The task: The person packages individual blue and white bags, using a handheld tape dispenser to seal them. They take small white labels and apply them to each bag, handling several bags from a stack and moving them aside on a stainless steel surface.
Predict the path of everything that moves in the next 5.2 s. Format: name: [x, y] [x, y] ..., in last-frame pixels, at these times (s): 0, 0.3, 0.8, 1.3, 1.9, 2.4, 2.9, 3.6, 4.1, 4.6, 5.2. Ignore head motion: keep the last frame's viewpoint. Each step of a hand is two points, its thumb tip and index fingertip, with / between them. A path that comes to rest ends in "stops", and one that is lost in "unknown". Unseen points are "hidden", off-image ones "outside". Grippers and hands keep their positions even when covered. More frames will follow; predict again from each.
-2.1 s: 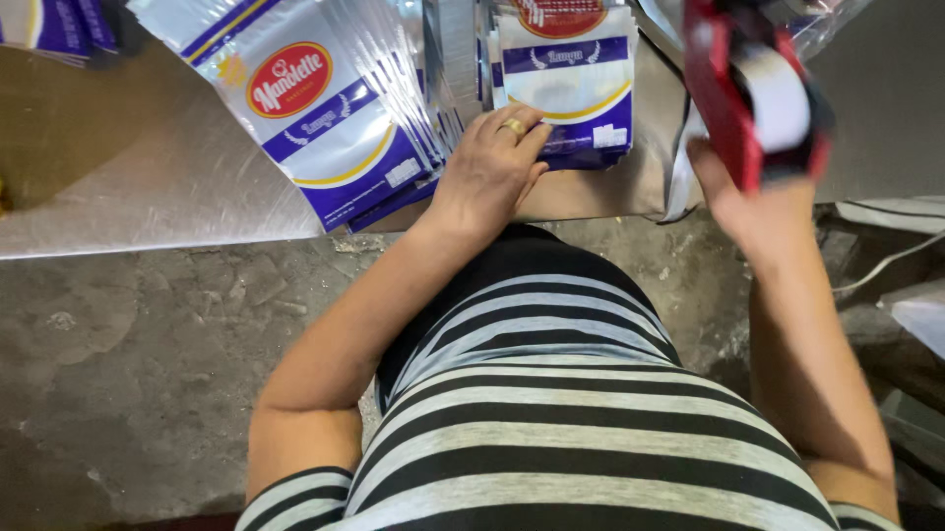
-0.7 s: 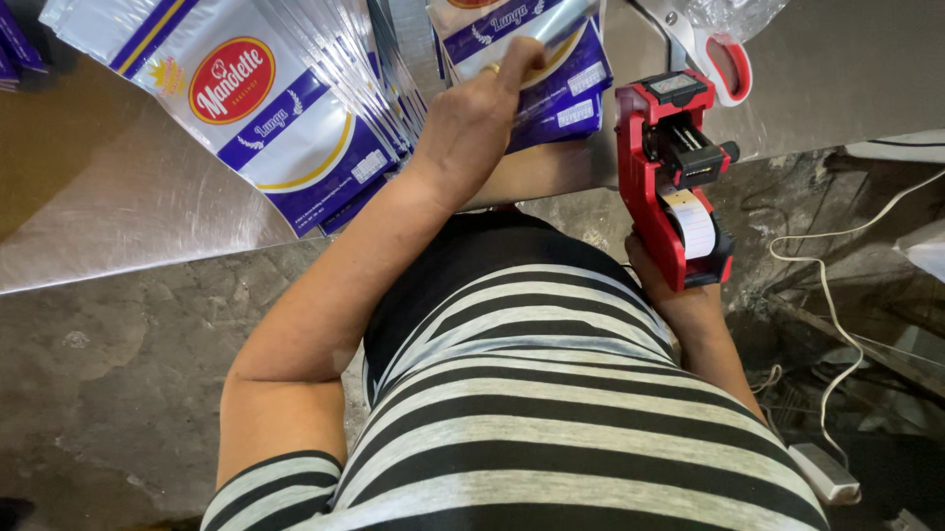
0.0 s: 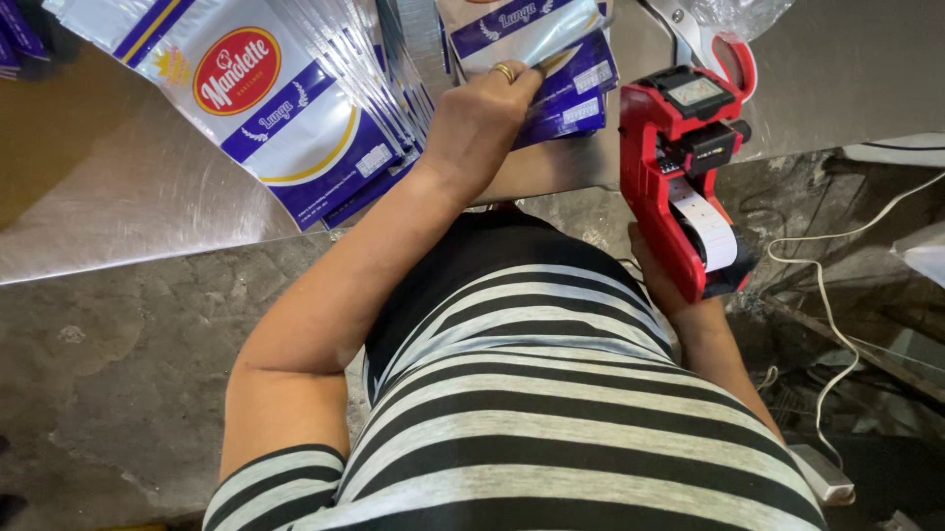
red label gun: [679, 177] [677, 143] [690, 154] [643, 136] [674, 157] [694, 179] [669, 174] [663, 162] [683, 195] [663, 171] [691, 199]
stack of blue and white bags: [532, 52] [531, 57] [532, 45] [528, 36] [537, 51] [536, 38] [544, 52] [546, 39] [553, 49] [561, 54] [564, 54]
left hand: [513, 99]/[530, 79] [514, 87]/[536, 61] [536, 121]/[534, 75] [534, 119]/[534, 74] [525, 82]/[572, 45] [545, 126]/[535, 95] [548, 84]/[532, 79] [560, 125]/[559, 51] [541, 90]/[553, 69] [542, 89]/[565, 63] [567, 122]/[548, 102]
right hand: [632, 232]/[637, 230] [629, 212]/[637, 199] [639, 221]/[646, 217] [617, 215]/[634, 175] [628, 225]/[641, 206] [651, 244]/[662, 228] [623, 241]/[633, 237] [639, 235]/[658, 198] [628, 253]/[638, 243] [616, 235]/[626, 225] [644, 266]/[656, 247]

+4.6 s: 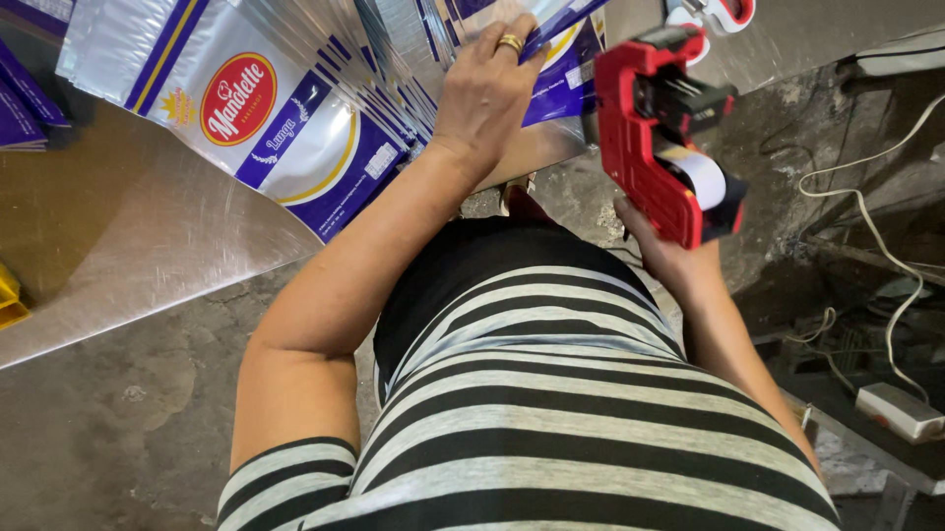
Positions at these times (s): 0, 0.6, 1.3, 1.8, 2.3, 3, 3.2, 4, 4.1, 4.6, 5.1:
red label gun: [661, 136] [694, 160] [671, 125] [685, 162] [705, 148] [672, 131] [632, 135] [696, 150] [691, 144] [649, 137] [700, 157]
stack of blue and white bags: [534, 35] [537, 35] [527, 40] [521, 37] [525, 49] [524, 55] [514, 51] [532, 56] [530, 52] [523, 40] [531, 34]
left hand: [521, 75]/[540, 44] [552, 104]/[529, 87] [524, 62]/[545, 8] [535, 116]/[540, 63] [542, 84]/[526, 74] [527, 62]/[536, 9] [518, 85]/[554, 47] [559, 97]/[526, 78] [557, 82]/[528, 91] [540, 92]/[553, 55] [553, 102]/[547, 88]
right hand: [621, 209]/[631, 197] [654, 236]/[665, 216] [628, 204]/[639, 186] [677, 243]/[684, 186] [646, 211]/[661, 183] [627, 198]/[638, 178] [612, 202]/[630, 164] [641, 214]/[648, 201] [639, 212]/[647, 198] [630, 205]/[644, 160] [654, 221]/[662, 200]

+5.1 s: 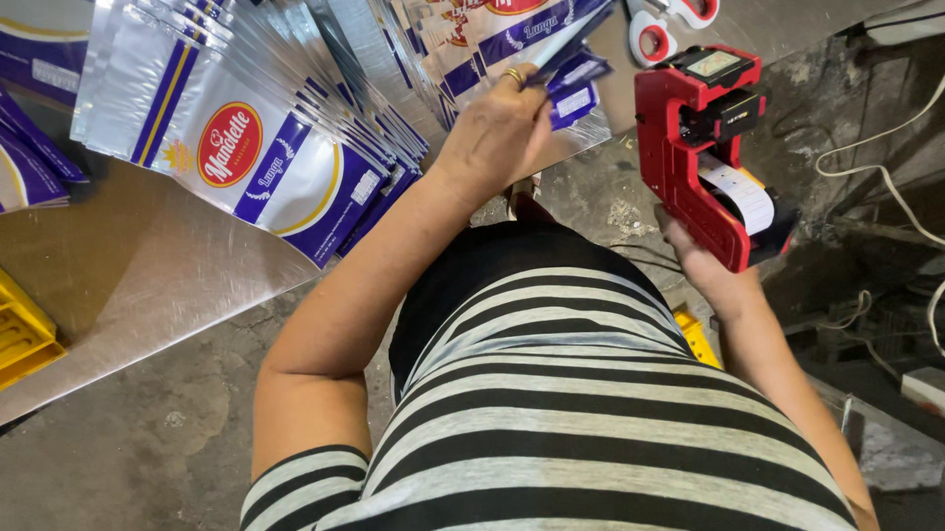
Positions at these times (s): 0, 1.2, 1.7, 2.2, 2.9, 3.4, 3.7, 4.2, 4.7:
red label gun: [706, 150] [648, 140] [718, 156] [694, 139] [723, 162] [698, 147] [683, 137] [659, 140] [706, 160]
stack of blue and white bags: [520, 47] [517, 54] [522, 54] [529, 70] [528, 61] [528, 68] [524, 67] [510, 63] [517, 48]
left hand: [548, 110]/[541, 97] [538, 109]/[557, 57] [549, 107]/[550, 91] [551, 79]/[550, 68] [560, 146]/[563, 96] [565, 108]/[540, 114] [568, 114]/[541, 106] [527, 104]/[571, 55] [553, 149]/[544, 100]
right hand: [663, 219]/[670, 197] [629, 207]/[648, 157] [667, 221]/[674, 206] [650, 207]/[661, 186] [694, 233]/[706, 190] [659, 220]/[672, 184] [650, 209]/[667, 167] [654, 216]/[657, 165] [696, 239]/[707, 176]

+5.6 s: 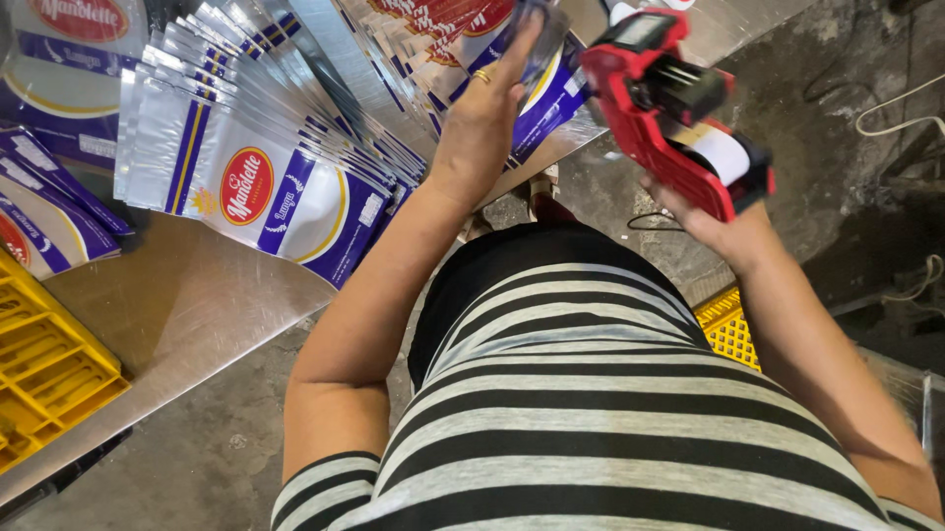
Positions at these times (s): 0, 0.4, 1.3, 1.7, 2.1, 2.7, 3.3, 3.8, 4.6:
red label gun: [673, 115] [688, 129] [653, 116] [692, 127] [693, 124] [662, 119] [661, 118] [643, 112] [686, 110]
stack of blue and white bags: [490, 56] [489, 49] [485, 60] [488, 52] [482, 66] [483, 72] [479, 71] [471, 63] [489, 50]
left hand: [522, 94]/[526, 36] [542, 139]/[532, 90] [510, 94]/[515, 42] [545, 143]/[531, 94] [523, 109]/[499, 105] [529, 103]/[509, 101] [503, 115]/[508, 104] [501, 118]/[530, 59] [524, 90]/[516, 87]
right hand: [649, 191]/[655, 147] [706, 214]/[702, 155] [636, 192]/[637, 152] [693, 207]/[684, 149] [662, 202]/[665, 166] [637, 195]/[642, 159] [637, 193]/[645, 152] [644, 190]/[641, 147] [655, 190]/[669, 157]

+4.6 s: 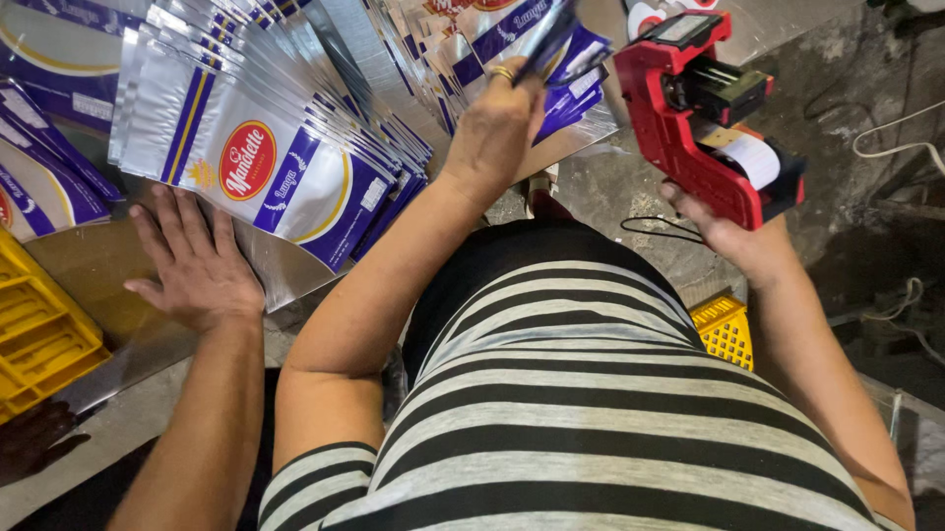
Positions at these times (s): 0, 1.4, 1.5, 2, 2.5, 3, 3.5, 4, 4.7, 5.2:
red label gun: [703, 118] [688, 110] [660, 110] [748, 113] [715, 110] [680, 115] [744, 135] [679, 115] [767, 86] [717, 75]
stack of blue and white bags: [509, 47] [521, 51] [514, 50] [522, 43] [510, 60] [512, 55] [525, 53] [520, 48] outside [559, 55]
left hand: [543, 89]/[533, 87] [535, 104]/[565, 52] [537, 100]/[555, 69] [561, 127]/[549, 90] [547, 81]/[523, 89] [520, 93]/[540, 62] [554, 107]/[543, 98] [569, 140]/[555, 76] [568, 104]/[569, 90] [593, 153]/[589, 127]
right hand: [667, 197]/[683, 164] [667, 194]/[677, 142] [672, 193]/[674, 139] [705, 202]/[712, 169] [671, 194]/[672, 174] [674, 197]/[691, 138] [686, 206]/[694, 186] [647, 194]/[668, 163] [710, 167]/[706, 145] [649, 136]/[634, 117]

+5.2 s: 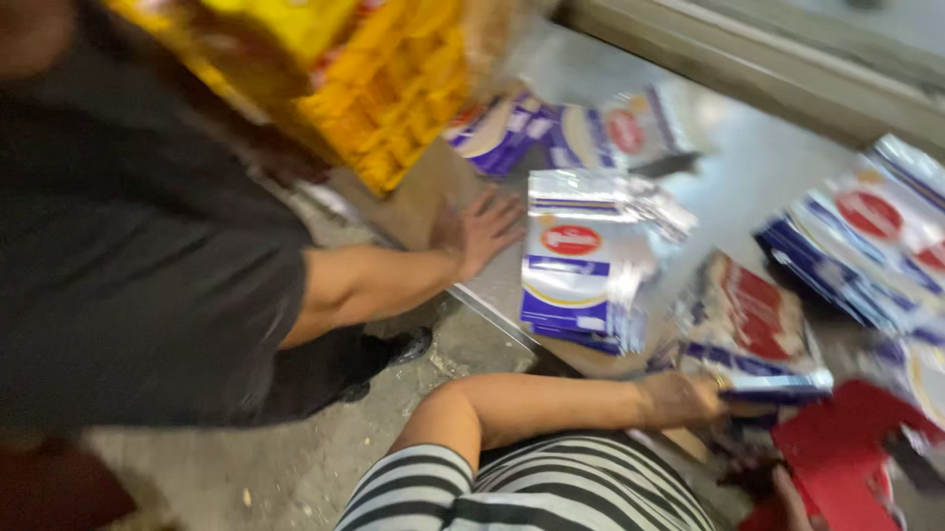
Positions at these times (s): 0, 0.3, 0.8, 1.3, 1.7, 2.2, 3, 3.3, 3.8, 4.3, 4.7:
red label gun: [849, 457] [841, 389] [851, 372] [864, 367] [869, 363] [887, 375] [917, 398] [921, 388] outside outside outside
stack of blue and white bags: [746, 347] [736, 312] [737, 301] [742, 297] [749, 293] [760, 294] [739, 306] [736, 280] [808, 321] [732, 264] [737, 287]
left hand: [713, 413]/[721, 397] [716, 394]/[721, 374] [728, 388]/[739, 365] [736, 385]/[745, 362] [737, 383]/[758, 353] [741, 375]/[747, 363] [718, 366]/[741, 351] [702, 338]/[740, 335] [793, 398]/[832, 375] [718, 307]/[777, 308] [549, 112]/[549, 103]
right hand: [776, 445]/[770, 425] [760, 399]/[746, 382] [780, 385]/[758, 371] [790, 392]/[766, 373] [796, 382]/[770, 370] [811, 386]/[785, 373] [891, 518]/[822, 490] [866, 493]/[806, 462] outside/[910, 452] [894, 435]/[844, 416] [912, 444]/[860, 424]

